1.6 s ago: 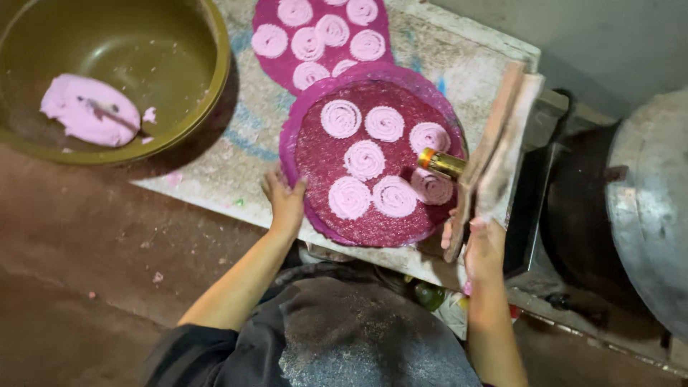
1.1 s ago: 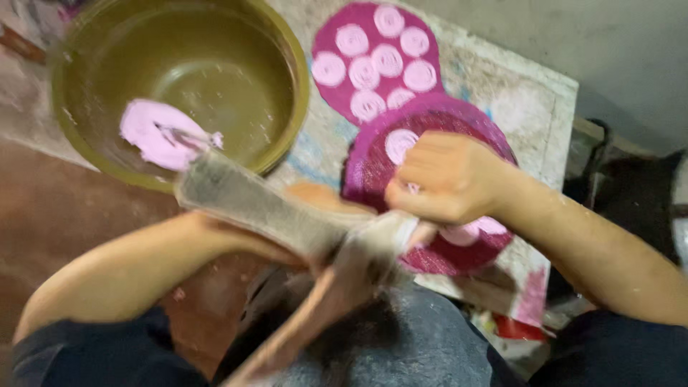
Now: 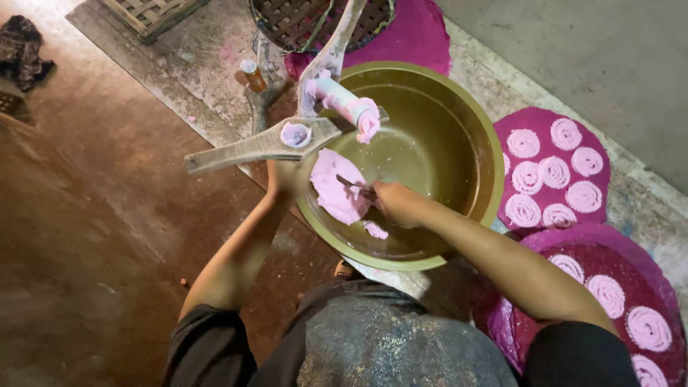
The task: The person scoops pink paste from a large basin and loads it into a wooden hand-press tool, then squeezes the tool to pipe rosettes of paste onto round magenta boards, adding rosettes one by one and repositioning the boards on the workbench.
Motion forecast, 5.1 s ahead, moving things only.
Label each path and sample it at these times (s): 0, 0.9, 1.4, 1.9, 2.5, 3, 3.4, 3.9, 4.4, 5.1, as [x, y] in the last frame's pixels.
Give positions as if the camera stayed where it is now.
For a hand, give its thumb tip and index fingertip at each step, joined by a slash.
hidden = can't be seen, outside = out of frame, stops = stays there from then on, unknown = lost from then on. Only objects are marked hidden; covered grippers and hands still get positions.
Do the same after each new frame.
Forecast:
wooden hand press: [306, 129] [311, 132] [367, 164] [349, 135] [361, 143] [347, 139] [369, 152] [355, 135] [355, 150] [326, 120]
metal knife: [357, 186] [364, 209] [435, 180] [428, 155] [416, 145] [414, 155] [454, 181] [402, 142] [389, 163] [391, 139]
left hand: [317, 146]/[311, 129] [324, 146]/[316, 134] [366, 175]/[369, 148] [351, 145]/[356, 149] [359, 157]/[360, 118] [355, 153]/[350, 120] [371, 162]/[382, 131] [366, 151]/[360, 121] [358, 166]/[362, 135] [338, 131]/[332, 111]
right hand: [371, 200]/[371, 191] [386, 227]/[364, 206] [446, 185]/[434, 186] [489, 176]/[485, 173] [468, 167]/[464, 161] [456, 171]/[438, 161] [393, 173]/[392, 167] [433, 155]/[435, 150] [406, 169]/[399, 171] [419, 172]/[418, 147]

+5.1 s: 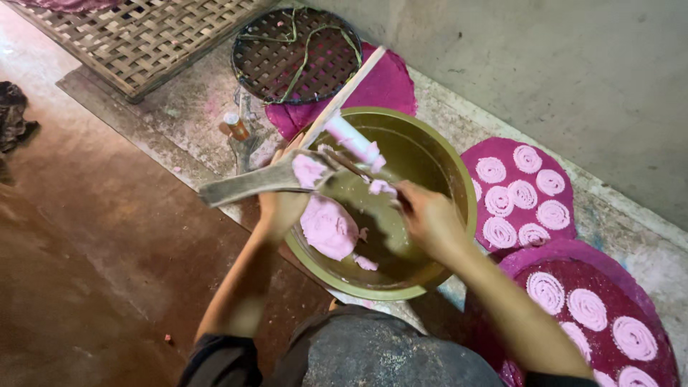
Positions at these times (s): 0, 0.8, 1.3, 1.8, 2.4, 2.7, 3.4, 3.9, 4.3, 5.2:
wooden hand press: [306, 164] [403, 209] [496, 307] [679, 379] [628, 370] [589, 344] [616, 345] [620, 347] [598, 342] [625, 341]
metal knife: [368, 177] [320, 226] stops
left hand: [318, 173]/[311, 156] [381, 245]/[393, 222] [464, 306]/[475, 296] [623, 382]/[640, 356] [554, 268]/[575, 261] [516, 244]/[522, 249] [535, 238]/[547, 249] [537, 239]/[551, 247] [523, 232]/[533, 241] [554, 234]/[558, 243]
right hand: [396, 206]/[393, 183] [477, 191]/[452, 151] [537, 351]/[597, 340] outside/[649, 376] outside [617, 386]/outside outside outside outside [647, 384]/outside

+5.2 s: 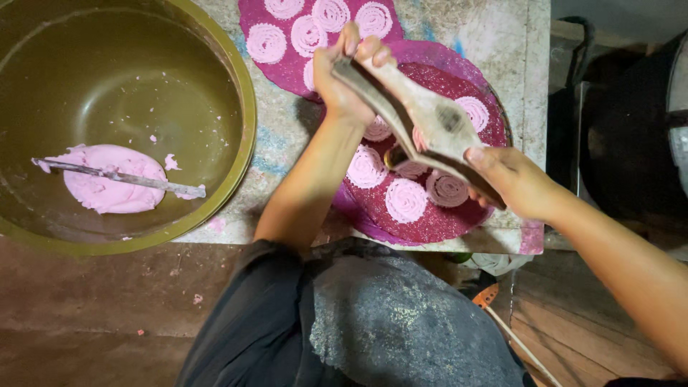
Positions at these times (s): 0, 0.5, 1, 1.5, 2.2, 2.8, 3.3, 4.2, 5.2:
wooden hand press: [435, 127] [443, 121] [460, 114] [521, 165] [526, 215] [539, 218] stops
dark red round mat: [425, 154] [425, 154] [425, 154] [425, 154] [430, 157] [435, 156] [426, 153] [436, 163] [566, 3]
left hand: [336, 41]/[348, 51] [381, 125]/[396, 106] [370, 133]/[373, 118] [339, 155]/[352, 149] [337, 129]/[335, 113] [344, 125]/[356, 107] [325, 129]/[345, 105] [350, 129]/[360, 109] outside
right hand: [472, 154]/[471, 190] [476, 154]/[464, 169] [483, 149]/[459, 158] [540, 218]/[489, 184] [496, 239]/[541, 243] [487, 198]/[502, 197] [483, 196]/[502, 191] [503, 187]/[508, 182] [640, 2]/outside

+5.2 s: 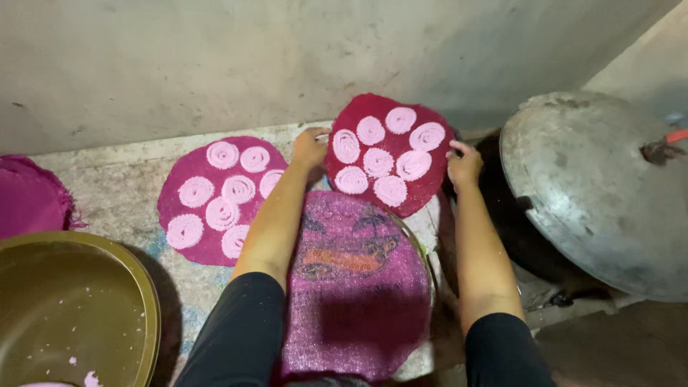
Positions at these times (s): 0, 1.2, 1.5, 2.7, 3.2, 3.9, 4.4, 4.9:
wooden hand press: [464, 316] [464, 316] [463, 316] [499, 335] [541, 361] [390, 323] [326, 330] [317, 333]
dark red round mat: [387, 154] [372, 189] stops
magenta round mat with printed side: [353, 282] [335, 303] [339, 304] [329, 306] [365, 260] [329, 308] stops
left hand: [342, 127]/[343, 110] [274, 340]/[265, 324] [266, 331]/[229, 327] [281, 263]/[262, 223] [360, 298]/[393, 273] [288, 325]/[304, 274] [220, 276]/[253, 287] [215, 276]/[247, 286]
right hand: [441, 135]/[446, 120] [409, 335]/[402, 324] [444, 338]/[477, 310] [484, 366]/[489, 336] outside/[521, 356] [432, 367]/[408, 355] [373, 332]/[393, 362] [366, 337]/[389, 360]

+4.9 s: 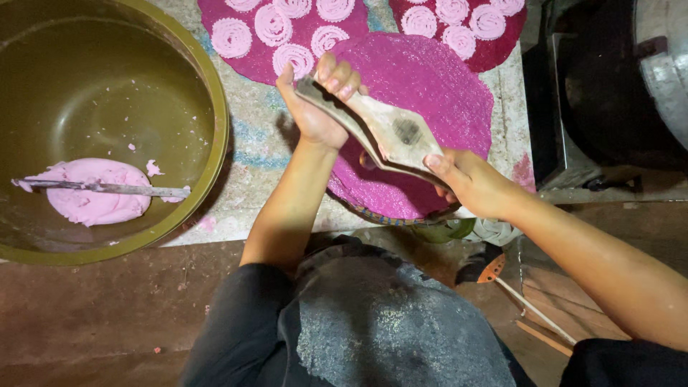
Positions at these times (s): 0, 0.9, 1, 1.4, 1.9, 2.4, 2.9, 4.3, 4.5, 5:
wooden hand press: [398, 137] [405, 118] [392, 127] [420, 115] [421, 136] [430, 103] [392, 98] [449, 179] [457, 171] [471, 158]
left hand: [289, 65]/[322, 83] [291, 39]/[326, 60] [280, 47]/[315, 69] [311, 43]/[342, 62] [316, 64]/[343, 82] [325, 11]/[354, 32] [285, 3]/[314, 30] [386, 111]/[413, 111] [390, 169]/[406, 148] [388, 149]/[394, 138]
right hand: [435, 158]/[445, 187] [441, 141]/[449, 173] [434, 148]/[441, 179] [455, 135]/[462, 167] [456, 151]/[463, 184] [466, 124]/[462, 147] [427, 119]/[427, 146] [489, 204]/[465, 219] [490, 197]/[468, 215] [501, 190]/[470, 201]

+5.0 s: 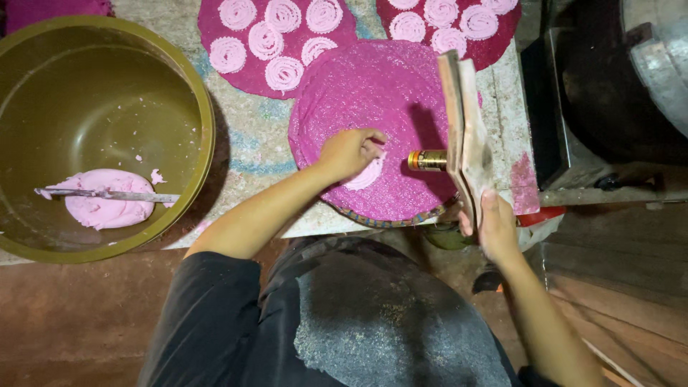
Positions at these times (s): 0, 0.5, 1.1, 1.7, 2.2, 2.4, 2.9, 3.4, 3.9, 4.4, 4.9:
wooden hand press: [464, 159] [515, 181] [464, 143] [174, 282] [105, 187] [123, 148] [52, 155] [2, 163] outside outside [20, 168]
metal knife: [110, 195] [110, 195] [110, 195] [110, 195] [110, 195] [110, 195] [110, 195] [124, 171] [135, 153] [119, 183] [94, 143]
left hand: [378, 153]/[385, 142] [370, 157]/[375, 153] [404, 178]/[419, 126] [157, 301]/[168, 263] [76, 219]/[111, 208] [134, 193]/[146, 173] [82, 183]/[74, 162] [22, 165]/outside [11, 169]/outside [13, 163]/outside [43, 181]/[6, 152]
right hand: [493, 190]/[465, 202] [530, 223]/[486, 217] [483, 190]/[478, 184] [211, 275]/[246, 250] [153, 114]/[132, 112] [88, 131]/outside [52, 157]/[20, 123] [36, 174]/outside [167, 153]/[169, 144] [155, 192]/[135, 182] [123, 130]/[142, 140]

